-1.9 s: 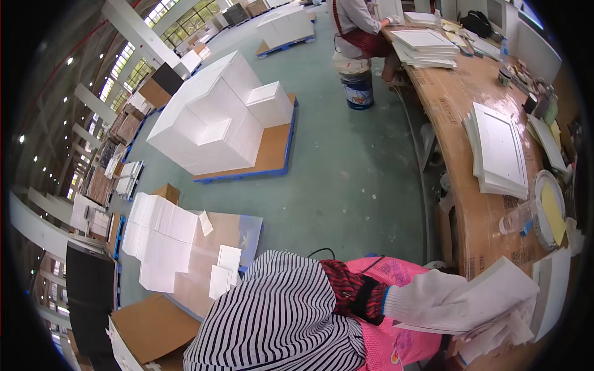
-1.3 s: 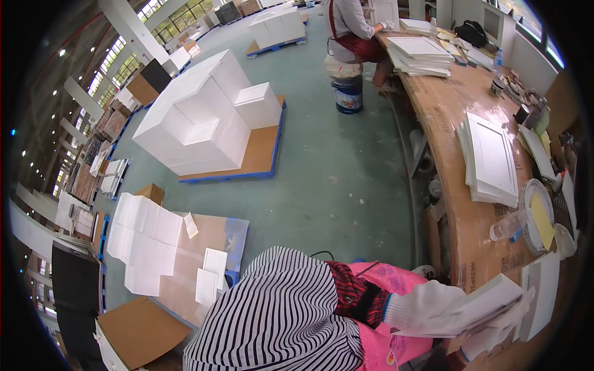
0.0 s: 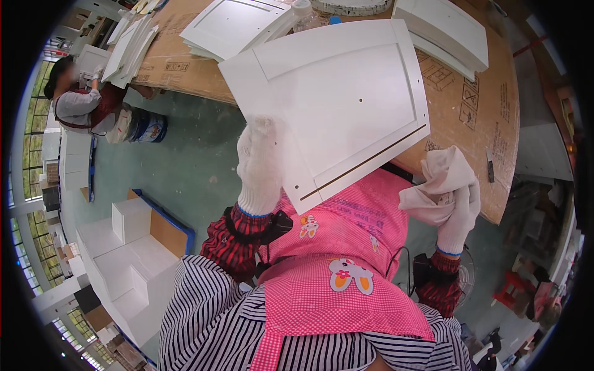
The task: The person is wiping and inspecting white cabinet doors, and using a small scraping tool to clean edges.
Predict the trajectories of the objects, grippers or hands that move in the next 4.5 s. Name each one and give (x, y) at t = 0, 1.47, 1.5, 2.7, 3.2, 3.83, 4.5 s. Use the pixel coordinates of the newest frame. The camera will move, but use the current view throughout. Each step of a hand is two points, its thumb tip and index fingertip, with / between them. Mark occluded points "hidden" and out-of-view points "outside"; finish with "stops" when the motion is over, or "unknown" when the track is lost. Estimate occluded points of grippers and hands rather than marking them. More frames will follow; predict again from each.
white cabinet door with a groove: (332, 109) (343, 126) (343, 126) (334, 116) (331, 112) (334, 106) (339, 125)
white wiping cloth: (436, 185) (348, 179) (348, 177) (344, 149) (345, 147) (336, 132) (376, 142)
left hand: (259, 119)/(280, 116) (288, 158)/(299, 166) (287, 158)/(298, 163) (287, 146)/(294, 135) (285, 146)/(282, 127) (296, 148)/(298, 129) (293, 156)/(278, 133)
right hand: (464, 179)/(461, 164) (339, 211)/(338, 191) (338, 209)/(336, 188) (350, 191)/(340, 169) (360, 189)/(339, 166) (348, 170)/(337, 155) (373, 175)/(373, 165)

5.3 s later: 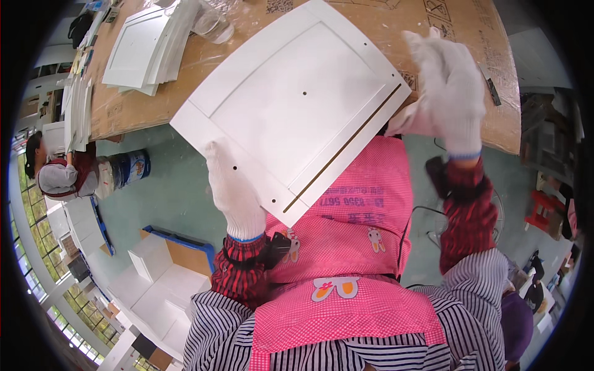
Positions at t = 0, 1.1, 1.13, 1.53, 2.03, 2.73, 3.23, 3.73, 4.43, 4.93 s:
white cabinet door with a groove: (292, 109) (84, 81) (89, 80) (128, 49) (132, 44) stops
white cabinet door: hidden outside outside outside outside outside (405, 129) (370, 199) (385, 192) (387, 83)
white wiping cloth: (422, 88) (404, 55) (404, 54) (408, 56) (396, 50) (423, 69) (521, 226) (393, 157) (433, 174) (488, 111)
left hand: (220, 149)/(218, 142) (89, 148)/(99, 120) (88, 126)/(98, 102) (137, 61)/(151, 54) outside outside (363, 158)/(368, 137) (356, 212)/(361, 192) (360, 226)/(369, 201) (324, 70)/(320, 58)
right hand: (408, 76)/(411, 47) (407, 54)/(410, 29) (407, 54)/(410, 29) (409, 56)/(411, 30) (403, 53)/(410, 29) (450, 64)/(441, 56) (543, 239)/(550, 210) (406, 175)/(412, 168) (439, 189)/(435, 196) (487, 121)/(495, 112)

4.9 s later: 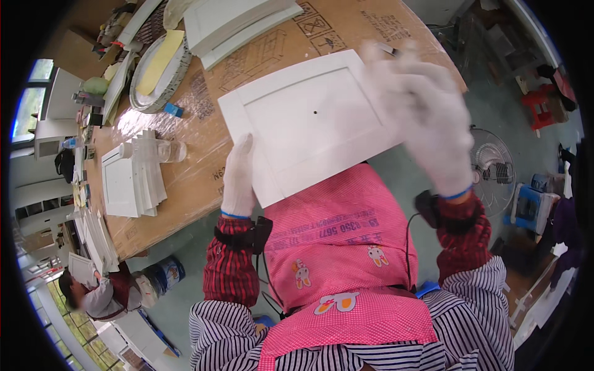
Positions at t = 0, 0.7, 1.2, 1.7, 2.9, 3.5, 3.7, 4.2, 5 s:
white cabinet door: (314, 121) (321, 109) (301, 109) (315, 107) (290, 106) (271, 119) stops
white wiping cloth: (394, 88) (286, 75) (337, 72) (312, 121) outside (345, 13) stops
small black-handled scraper blade: (388, 49) (388, 49) (388, 49) (388, 49) (388, 49) (311, 52) stops
left hand: (259, 144)/(255, 132) (277, 133)/(265, 128) (252, 109)/(241, 97) (261, 102)/(256, 84) (244, 116)/(233, 91) (239, 108)/(226, 89) (243, 107)/(227, 89) unknown
right hand: (395, 100)/(397, 87) (263, 90)/(263, 83) (330, 88)/(332, 77) (320, 113)/(324, 106) outside (324, 56)/(320, 53) (318, 56)/(312, 55) (324, 66)/(312, 62) (320, 54)/(315, 53)

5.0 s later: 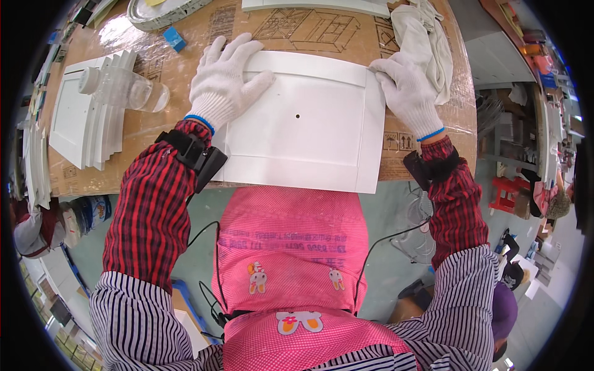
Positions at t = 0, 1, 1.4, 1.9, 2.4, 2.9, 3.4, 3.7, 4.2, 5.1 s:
small black-handled scraper blade: (372, 69) (368, 73) (368, 80) (370, 81) (367, 88) hidden hidden hidden (374, 68) (402, 125)
right hand: (378, 73)/(373, 67) (383, 97)/(370, 86) (380, 108)/(368, 92) (381, 114)/(370, 101) (379, 124)/(367, 111) (382, 150)/(363, 136) (381, 104)/(369, 92) (393, 95)/(381, 83) (384, 80)/(374, 69) (385, 131)/(372, 118)

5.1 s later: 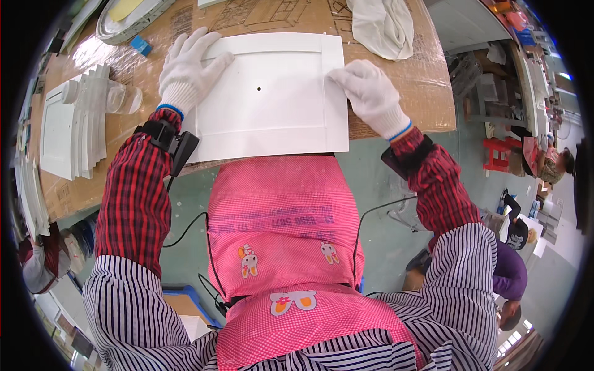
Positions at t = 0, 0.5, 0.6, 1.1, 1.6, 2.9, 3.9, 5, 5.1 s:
white cabinet door: (260, 91) (283, 80) (284, 81) stops
small black-handled scraper blade: (365, 83) (383, 112) (384, 106) (380, 104) (380, 107) hidden hidden hidden hidden
left hand: (225, 56)/(213, 33) (237, 56)/(211, 44) (237, 55)/(205, 45) (240, 55)/(210, 45) (242, 56)/(211, 44) (237, 55)/(211, 42) (224, 59)/(201, 48) (215, 64)/(191, 54) (241, 58)/(215, 45)
right hand: (351, 93)/(335, 82) (387, 120)/(387, 109) (387, 113)/(387, 101) (383, 112)/(381, 104) (381, 117)/(379, 108) (360, 108)/(356, 104) (319, 103)/(321, 96) (327, 105)/(332, 101) (358, 100)/(358, 100)

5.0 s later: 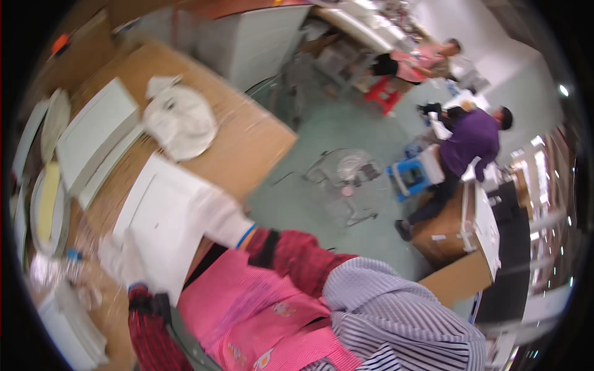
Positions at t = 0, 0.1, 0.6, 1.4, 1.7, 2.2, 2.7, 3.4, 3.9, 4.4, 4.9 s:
small black-handled scraper blade: hidden hidden (209, 184) (211, 185) (211, 185) hidden hidden hidden (227, 168) (213, 186) (231, 190)
left hand: (125, 233)/(108, 235) (135, 219)/(116, 220) (136, 220)/(116, 222) (137, 217)/(117, 220) (137, 217)/(117, 218) (138, 217)/(117, 219) (138, 216)/(117, 217) (134, 219)/(113, 221) stops
right hand: (202, 210)/(204, 204) (216, 190)/(218, 189) (215, 188)/(211, 184) (188, 261)/(183, 259) (215, 188)/(213, 184) (187, 265)/(181, 262) (188, 267)/(178, 265) (227, 190)/(224, 187) (231, 169)/(229, 168) (231, 182)/(216, 183) (245, 185)/(230, 187)

